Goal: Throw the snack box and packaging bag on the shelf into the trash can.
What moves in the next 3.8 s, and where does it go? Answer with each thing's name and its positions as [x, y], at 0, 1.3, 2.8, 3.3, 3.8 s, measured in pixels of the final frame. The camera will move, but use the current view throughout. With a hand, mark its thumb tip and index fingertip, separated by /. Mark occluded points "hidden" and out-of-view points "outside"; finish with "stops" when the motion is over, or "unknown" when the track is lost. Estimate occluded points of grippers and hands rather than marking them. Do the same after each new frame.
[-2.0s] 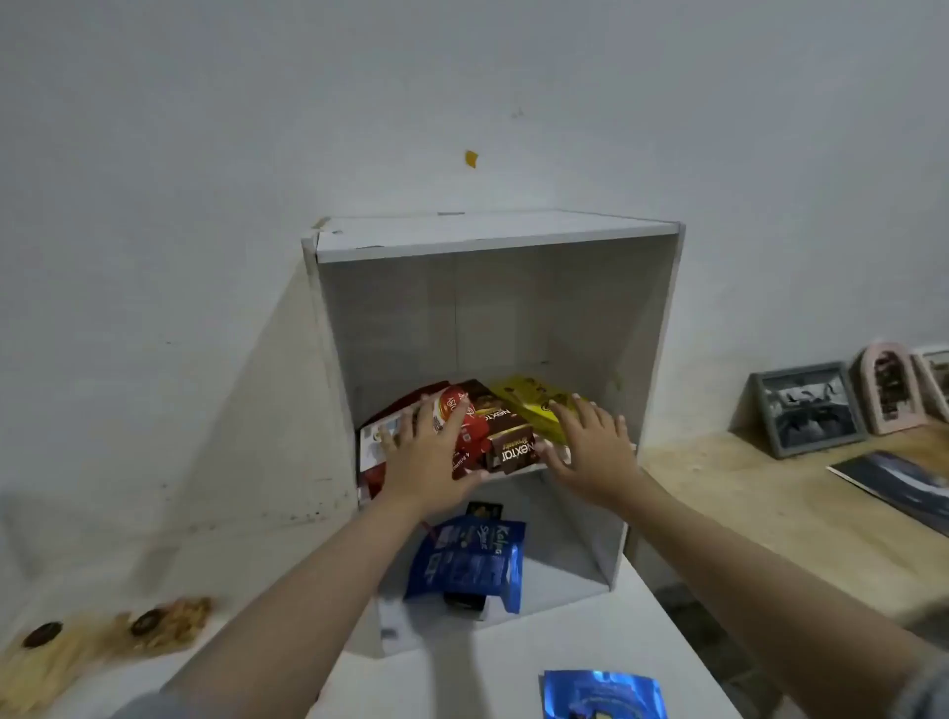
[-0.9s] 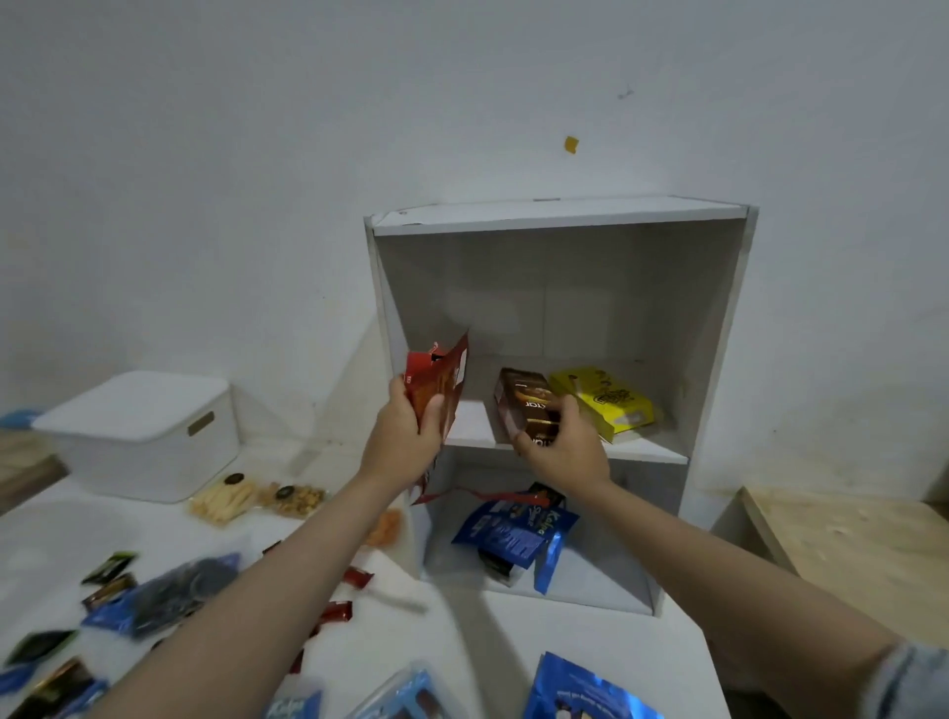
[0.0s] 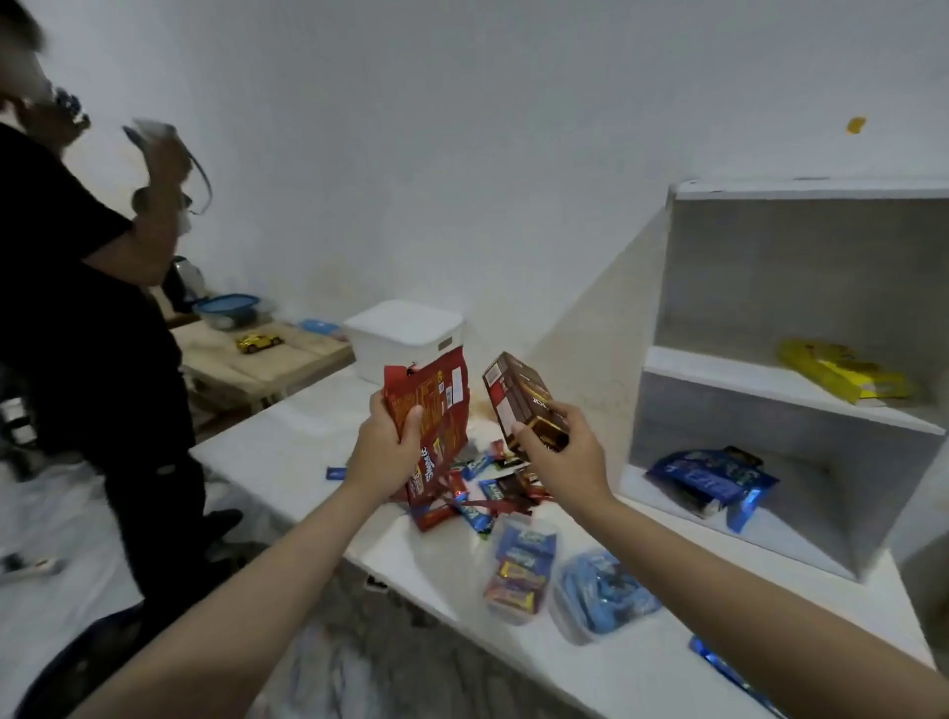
red snack packaging bag: [432, 421] [40, 618] hidden hidden hidden
brown snack box: [522, 402] [126, 551] hidden hidden hidden
left hand: [418, 402]/[400, 391] [25, 592]/[5, 614] [210, 479]/[206, 494] [414, 552]/[416, 546] [616, 520]/[607, 522]
right hand: [518, 423]/[541, 402] [127, 533]/[151, 547] [233, 485]/[262, 493] [455, 604]/[484, 619] [653, 601]/[680, 625]

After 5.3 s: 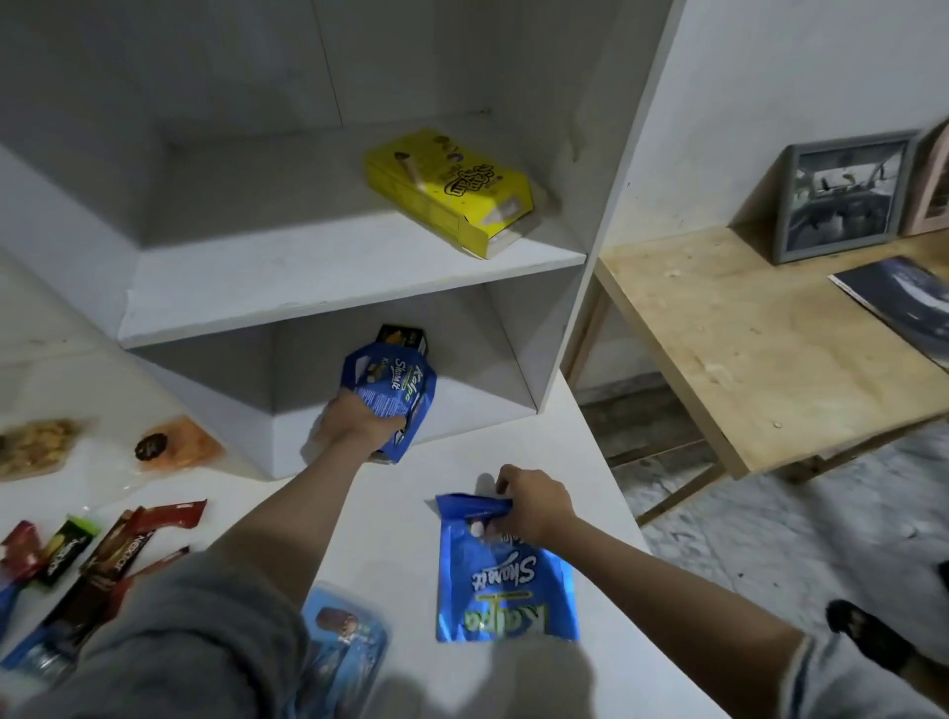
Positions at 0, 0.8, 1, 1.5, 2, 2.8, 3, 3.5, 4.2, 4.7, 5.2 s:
yellow snack box: [449, 188] [449, 188] [449, 188] [420, 162] [432, 214] outside hidden outside outside outside outside
blue Kalpa pouch with black box: [390, 388] [332, 411] [320, 422] [320, 444] [272, 503] hidden hidden hidden hidden hidden outside
blue Kalpa pouch: [501, 575] [413, 266] [422, 262] [400, 265] [406, 322] outside hidden outside outside outside outside
left hand: [411, 421]/[363, 404] [330, 463]/[311, 449] [320, 476]/[301, 466] [330, 500]/[295, 484] [285, 585]/[254, 581] unknown
right hand: [485, 528]/[505, 492] [436, 234]/[498, 207] [432, 229]/[495, 194] [430, 236]/[475, 187] [437, 301]/[503, 237] unknown

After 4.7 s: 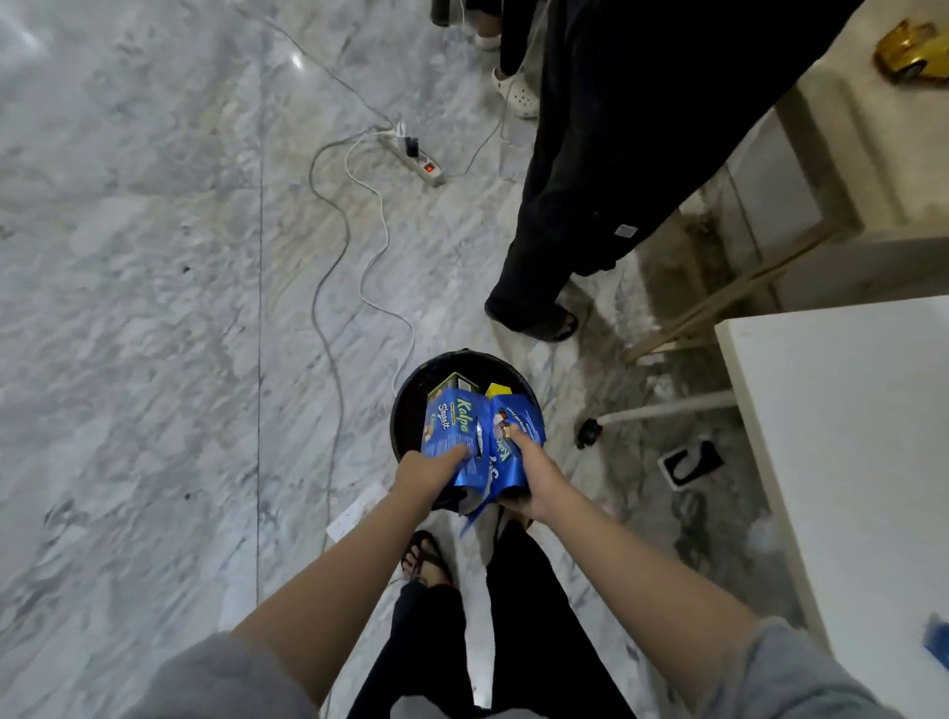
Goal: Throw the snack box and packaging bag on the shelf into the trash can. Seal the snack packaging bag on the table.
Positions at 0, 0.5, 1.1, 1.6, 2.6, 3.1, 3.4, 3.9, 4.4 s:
yellow snack box: [498, 391] [502, 429] [496, 407] [496, 407] hidden hidden hidden hidden hidden
blue Kalpa pouch with black box: [455, 430] [461, 400] [486, 428] hidden hidden hidden hidden hidden hidden
blue Kalpa pouch: [509, 448] [488, 428] [488, 428] hidden hidden hidden hidden hidden hidden
left hand: [471, 449]/[447, 464] [461, 409]/[450, 435] [488, 389]/[483, 417] [598, 521]/[561, 501] outside outside outside outside outside
right hand: [496, 425]/[493, 445] [507, 407]/[521, 424] [543, 390]/[545, 415] [658, 560]/[654, 603] outside outside outside outside outside

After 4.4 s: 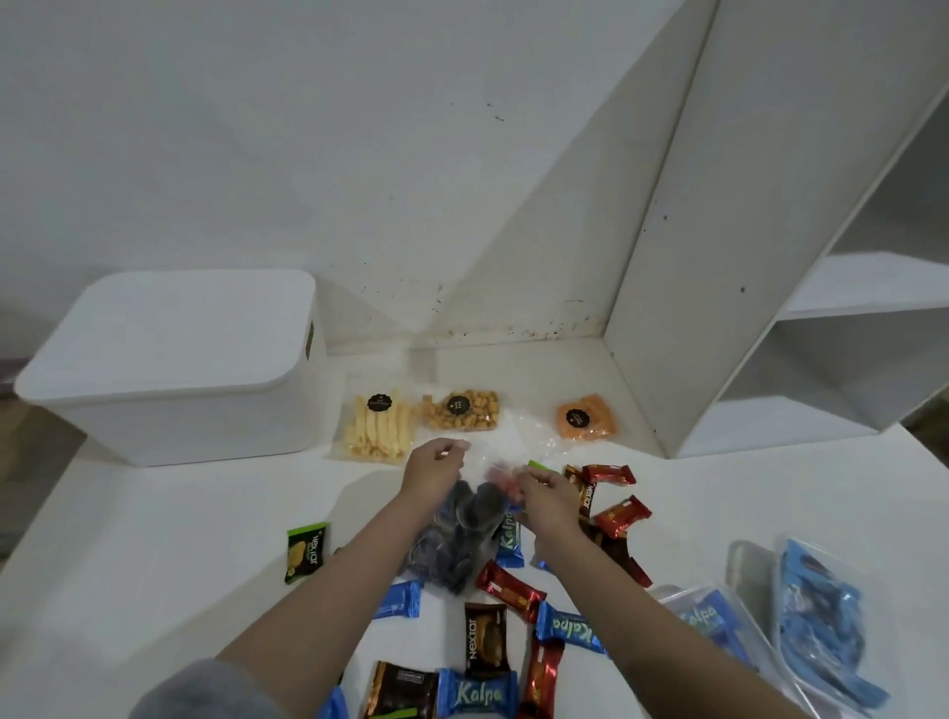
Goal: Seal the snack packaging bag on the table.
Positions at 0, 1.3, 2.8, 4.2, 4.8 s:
clear bag of dark cookies: [460, 526] [495, 489] [482, 502] [485, 503] [494, 489]
left hand: [463, 445]/[470, 450] [510, 413]/[518, 416] [496, 421]/[496, 427] [508, 439]/[508, 437] [487, 423]/[482, 428]
right hand: [511, 474]/[518, 474] [532, 428]/[532, 432] [505, 430]/[507, 437] [513, 439]/[511, 449] [529, 437]/[532, 444]

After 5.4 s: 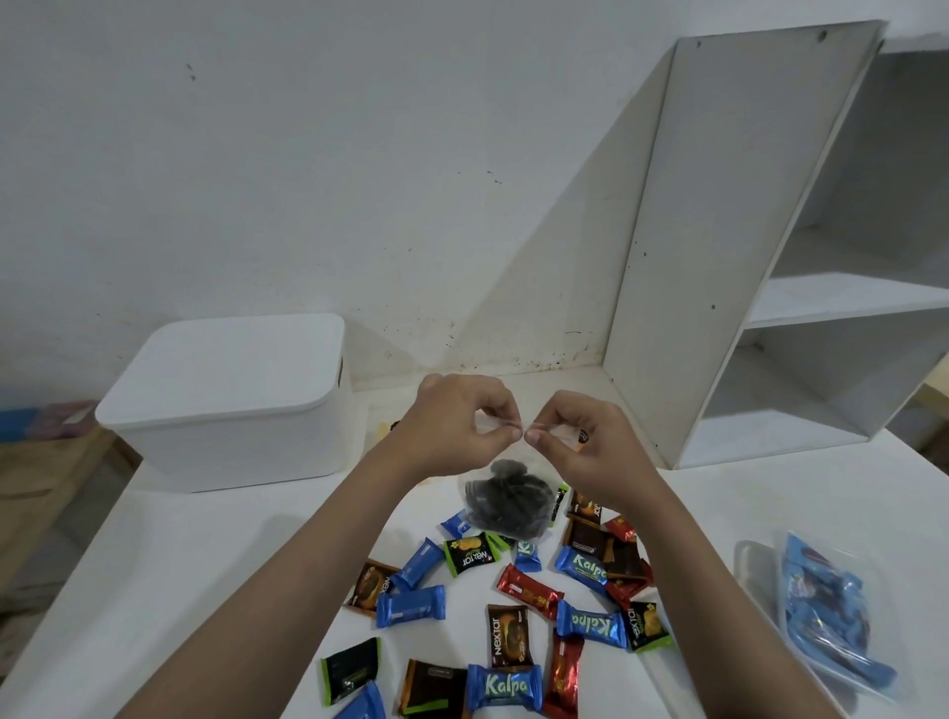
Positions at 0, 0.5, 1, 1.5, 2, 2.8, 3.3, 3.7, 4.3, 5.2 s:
clear bag of dark cookies: [510, 491] [515, 494] [523, 497] [520, 482] [508, 474] [533, 472] [522, 477] [494, 490] [475, 532] [466, 553]
clear bag of yellow snack sticks: [384, 436] [384, 436] [384, 436] [384, 436] [384, 436] [384, 436] [384, 436] [384, 436] [384, 436] [391, 346]
left hand: [526, 426]/[521, 430] [520, 420]/[514, 425] [546, 422]/[539, 426] [534, 418]/[529, 427] [483, 417]/[481, 420] [523, 421]/[531, 440] [511, 439]/[522, 444] [486, 453]/[494, 470] [458, 507]/[446, 507] [406, 468]/[365, 465]
right hand: [525, 430]/[532, 436] [539, 419]/[545, 426] [543, 420]/[543, 431] [541, 420]/[554, 432] [566, 403]/[564, 402] [518, 442]/[524, 460] [530, 443]/[515, 456] [511, 462]/[516, 428] [493, 488]/[489, 494] [413, 447]/[426, 441]

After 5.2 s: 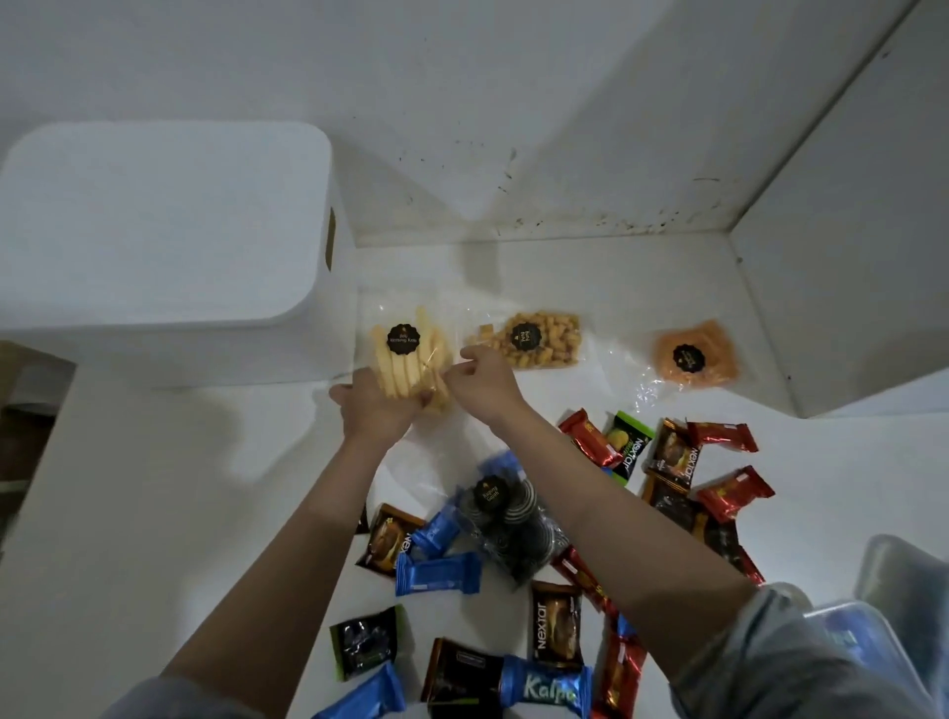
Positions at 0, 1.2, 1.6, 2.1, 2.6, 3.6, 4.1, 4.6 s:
clear bag of yellow snack sticks: [406, 356] [505, 559] [497, 677] [456, 655] [472, 716] [459, 704] outside outside
left hand: [434, 391]/[380, 374] [435, 380]/[464, 384] [535, 456]/[556, 452] [459, 418]/[477, 462] [514, 493]/[530, 522] [482, 468]/[479, 516] [538, 513]/[539, 536] [530, 484]/[539, 533]
right hand: [445, 369]/[463, 350] [610, 503]/[625, 449] [602, 467]/[613, 422] [558, 478]/[565, 476] [559, 497]/[565, 512] [544, 510]/[557, 508] [559, 529]/[571, 547] [566, 526]/[569, 538]

